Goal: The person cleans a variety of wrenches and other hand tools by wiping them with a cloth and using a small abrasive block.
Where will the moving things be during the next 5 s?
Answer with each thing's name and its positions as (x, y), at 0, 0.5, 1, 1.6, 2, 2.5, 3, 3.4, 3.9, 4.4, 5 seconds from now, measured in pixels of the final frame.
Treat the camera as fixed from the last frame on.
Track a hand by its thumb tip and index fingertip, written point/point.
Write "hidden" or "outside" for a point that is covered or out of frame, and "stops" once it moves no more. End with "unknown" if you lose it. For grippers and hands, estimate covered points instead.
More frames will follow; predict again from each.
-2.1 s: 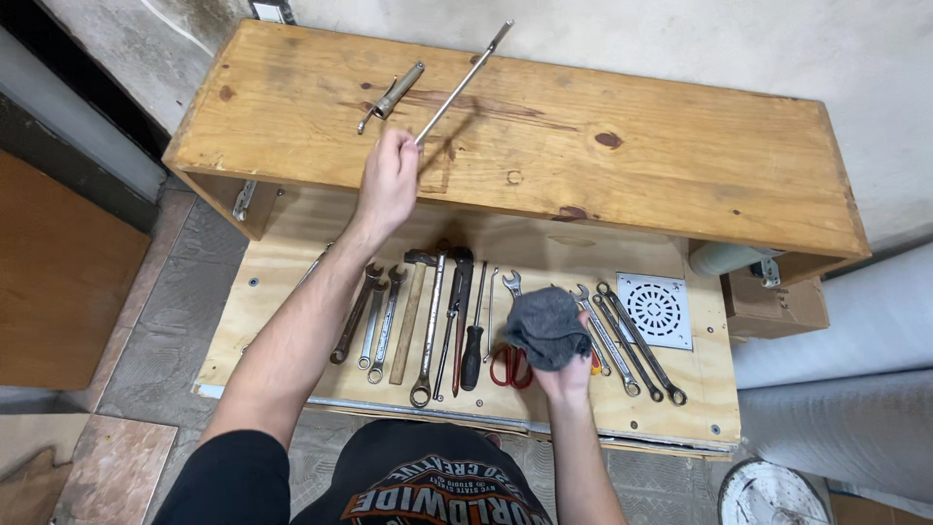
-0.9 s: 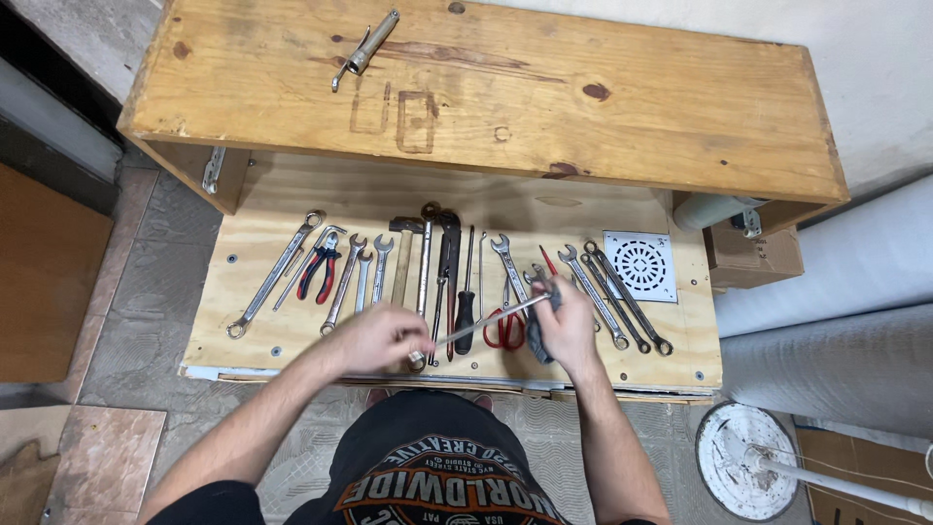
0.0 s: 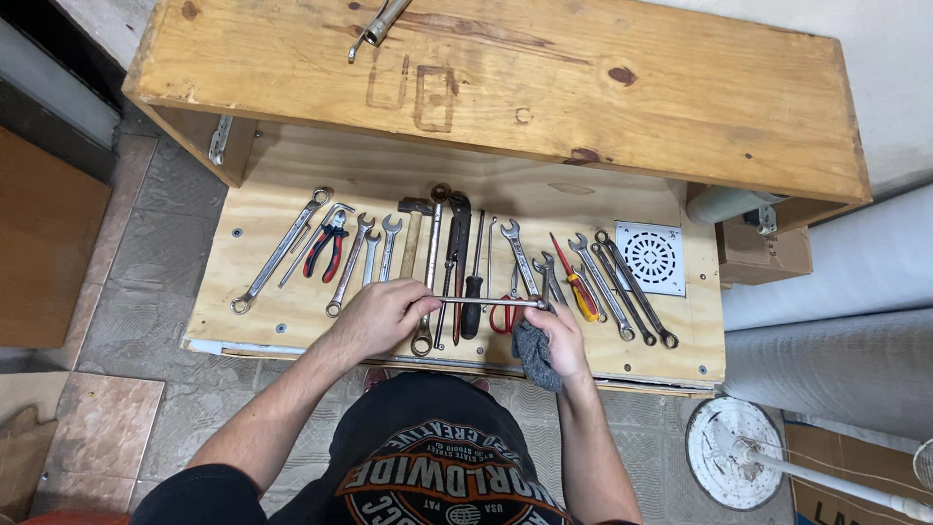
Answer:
T-handle socket wrench: (478, 300) (471, 295) (453, 327) (447, 317) (470, 295) (496, 297) (506, 310) (472, 306) (443, 312) (444, 346) (494, 355)
dark gray cloth: (534, 351) (567, 285) (510, 330) (500, 359) (538, 292) (492, 303) (493, 306) (494, 309) (489, 322) (463, 357) (537, 340)
left hand: (436, 303)/(430, 306) (425, 305)/(410, 335) (424, 314)/(400, 346) (422, 294)/(388, 317) (435, 304)/(430, 339) (448, 320)/(455, 314) (473, 297)/(471, 287) (427, 285)/(422, 282) (372, 267)/(392, 290) (419, 306)/(424, 333) (454, 296)/(441, 313)
right hand: (520, 318)/(521, 323) (614, 283)/(599, 270) (474, 366)/(507, 323) (491, 345)/(493, 343) (595, 270)/(551, 258) (482, 271)/(483, 296) (466, 297)/(472, 310) (488, 317)/(502, 311) (476, 314)/(484, 326) (455, 350)/(467, 355) (544, 321)/(545, 309)

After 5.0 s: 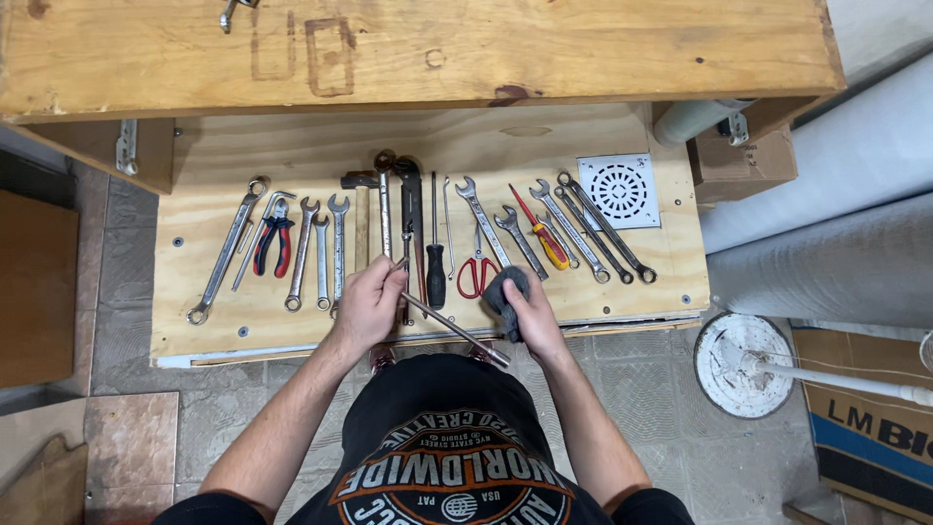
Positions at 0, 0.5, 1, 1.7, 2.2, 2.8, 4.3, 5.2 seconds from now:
T-handle socket wrench: (449, 325) (536, 295) (611, 243) (628, 211) (636, 220) stops
dark gray cloth: (504, 299) (518, 327) (499, 295) (483, 309) (466, 272) (376, 303) (384, 249) (436, 292)
short tubular socket wrench: (248, 1) (248, 1) (248, 1) (248, 1) (248, 1) (248, 1) (248, 1) outside
left hand: (403, 271)/(395, 290) (473, 251)/(471, 241) (489, 295)/(488, 284) (469, 311)/(467, 301) (437, 269)/(449, 269) (377, 264)/(377, 248) (374, 252)/(370, 222) (297, 14)/(273, 2)
right hand: (506, 279)/(510, 265) (518, 303)/(511, 291) (605, 240)/(598, 235) (624, 212)/(623, 199) (493, 277)/(486, 243) (437, 254)/(447, 210) (425, 236)/(402, 206) (445, 277)/(445, 272)

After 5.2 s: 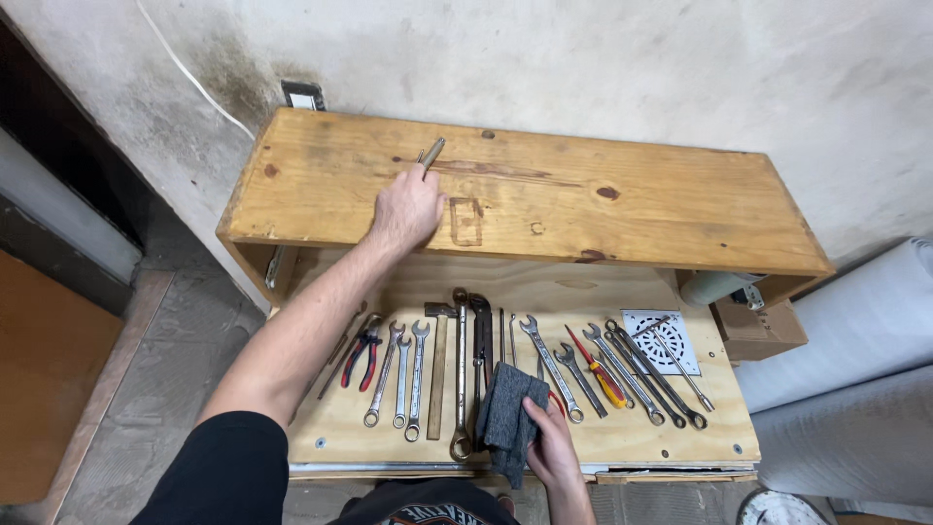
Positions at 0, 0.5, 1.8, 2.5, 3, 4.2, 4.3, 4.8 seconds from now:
dark gray cloth: (512, 417) (523, 429) (546, 402) (556, 371) (539, 371) (558, 367) (561, 368) (559, 393)
short tubular socket wrench: (430, 157) (425, 151) (517, 381) (545, 368) (512, 338) (553, 366) (555, 366) (533, 373)
left hand: (445, 196)/(429, 188) (410, 165)/(404, 153) (495, 371)/(500, 385) (542, 377)/(531, 366) (528, 344)/(521, 330) (542, 358)/(542, 370) (541, 357)/(542, 370) (539, 375)/(534, 370)
right hand: (523, 403)/(519, 399) (545, 414)/(534, 406) (526, 366)/(522, 369) (581, 341)/(565, 349) (544, 352)/(542, 341) (585, 320)/(563, 333) (583, 317)/(564, 329) (543, 338)/(547, 347)

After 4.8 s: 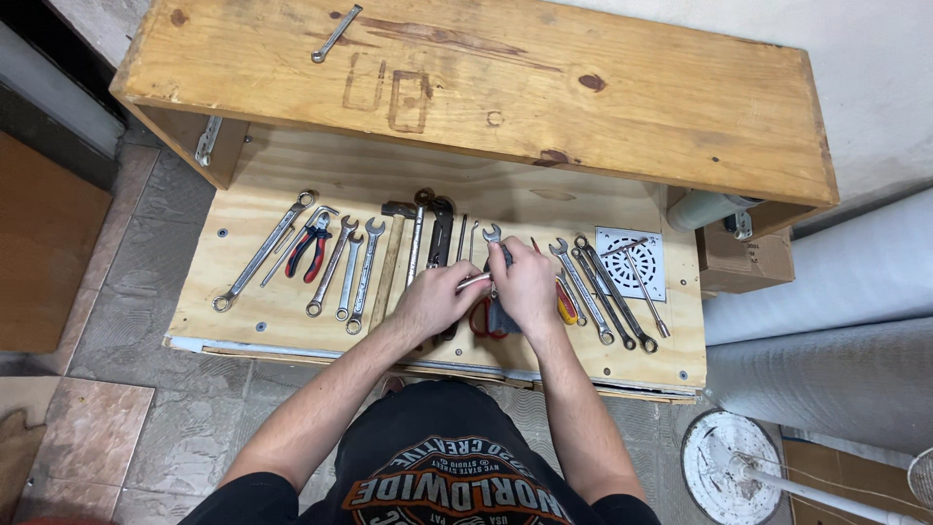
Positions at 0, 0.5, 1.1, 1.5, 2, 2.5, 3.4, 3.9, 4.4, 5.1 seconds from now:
dark gray cloth: (501, 303) (495, 317) (509, 361) (509, 358) (495, 334) (465, 318) (475, 301) (496, 264) (509, 264) (471, 309)
short tubular socket wrench: (475, 280) (475, 275) (484, 261) (484, 259) (484, 272) stops
small combination wrench: (337, 32) (337, 32) (337, 32) (337, 32) (337, 32) (337, 32) (397, 94) (464, 272) (495, 272) (469, 274)
left hand: (481, 283)/(477, 277) (473, 275)/(466, 259) (490, 274)/(479, 263) (493, 279)/(480, 262) (466, 281)/(462, 282) (373, 86)/(365, 85) (384, 122)/(390, 113) (461, 287)/(466, 270) (479, 303)/(490, 280) (477, 263)/(476, 260)
right hand: (493, 245)/(498, 255) (517, 265)/(505, 271) (500, 310)/(502, 312) (500, 307)/(502, 309) (495, 288)/(486, 288) (472, 275)/(463, 276) (499, 255)/(481, 254) (494, 242)/(502, 226) (529, 237)/(526, 236) (464, 283)/(471, 269)

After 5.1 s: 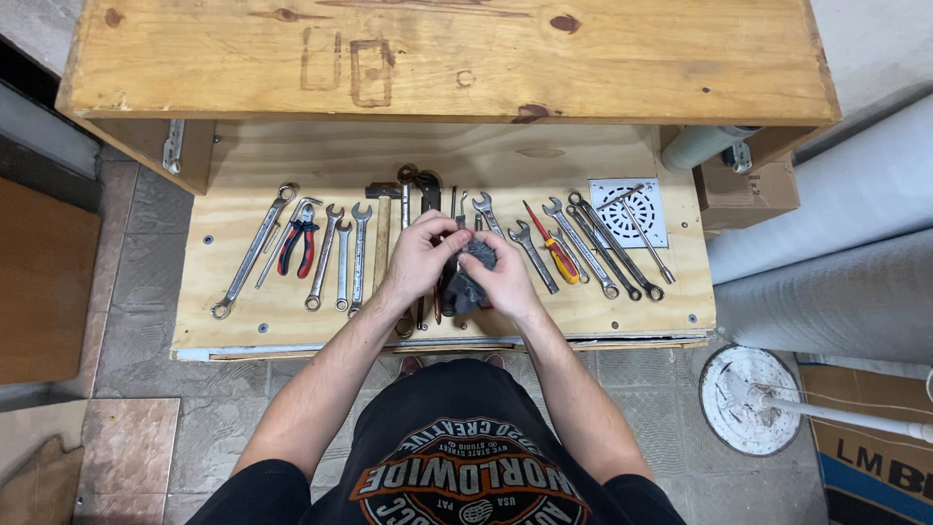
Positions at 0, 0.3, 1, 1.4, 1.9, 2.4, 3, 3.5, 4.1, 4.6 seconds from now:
dark gray cloth: (468, 280) (489, 284) (563, 316) (665, 252) (771, 99) (790, 85) (732, 79) (559, 71) (353, 79) (191, 80)
small combination wrench: (461, 245) (468, 237) (511, 239) (514, 244) (496, 252) stops
left hand: (468, 232)/(466, 230) (462, 219)/(464, 216) (519, 239)/(516, 226) (522, 245)/(520, 227) (469, 136)/(451, 100) (449, 126)/(429, 95) (451, 125)/(433, 96) (370, 259)/(357, 227) (363, 282)/(346, 248) (365, 280)/(348, 247)
right hand: (457, 255)/(463, 239) (481, 259)/(482, 246) (567, 283)/(566, 277) (694, 227)/(686, 212) (812, 58)/(816, 55) (762, 94)/(804, 57) (698, 106)/(740, 56) (536, 120)/(558, 53) (341, 128)/(341, 52) (182, 131)/(172, 53)

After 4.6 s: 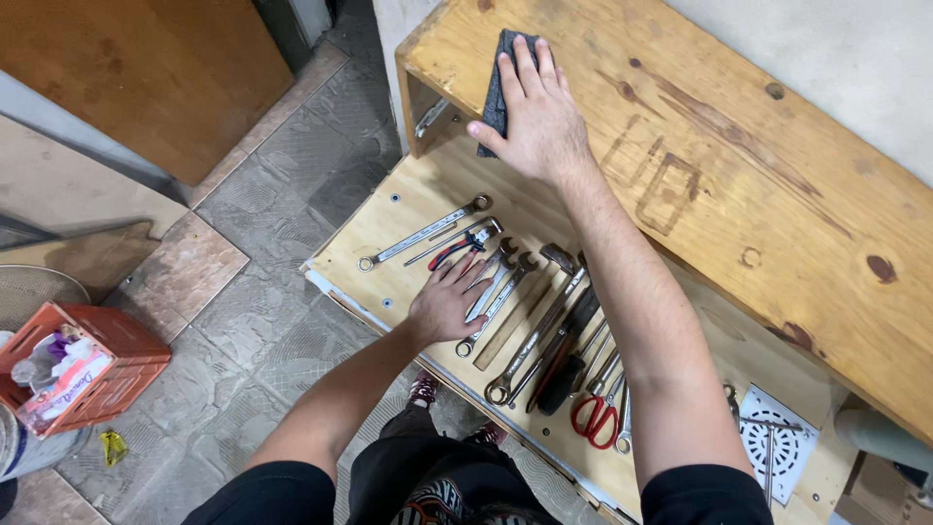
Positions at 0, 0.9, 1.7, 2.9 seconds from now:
dark gray cloth: (504, 88) (436, 54) (613, 178) outside
right hand: (467, 125)/(505, 55) (401, 94)/(433, 14) (565, 218)/(618, 145) outside

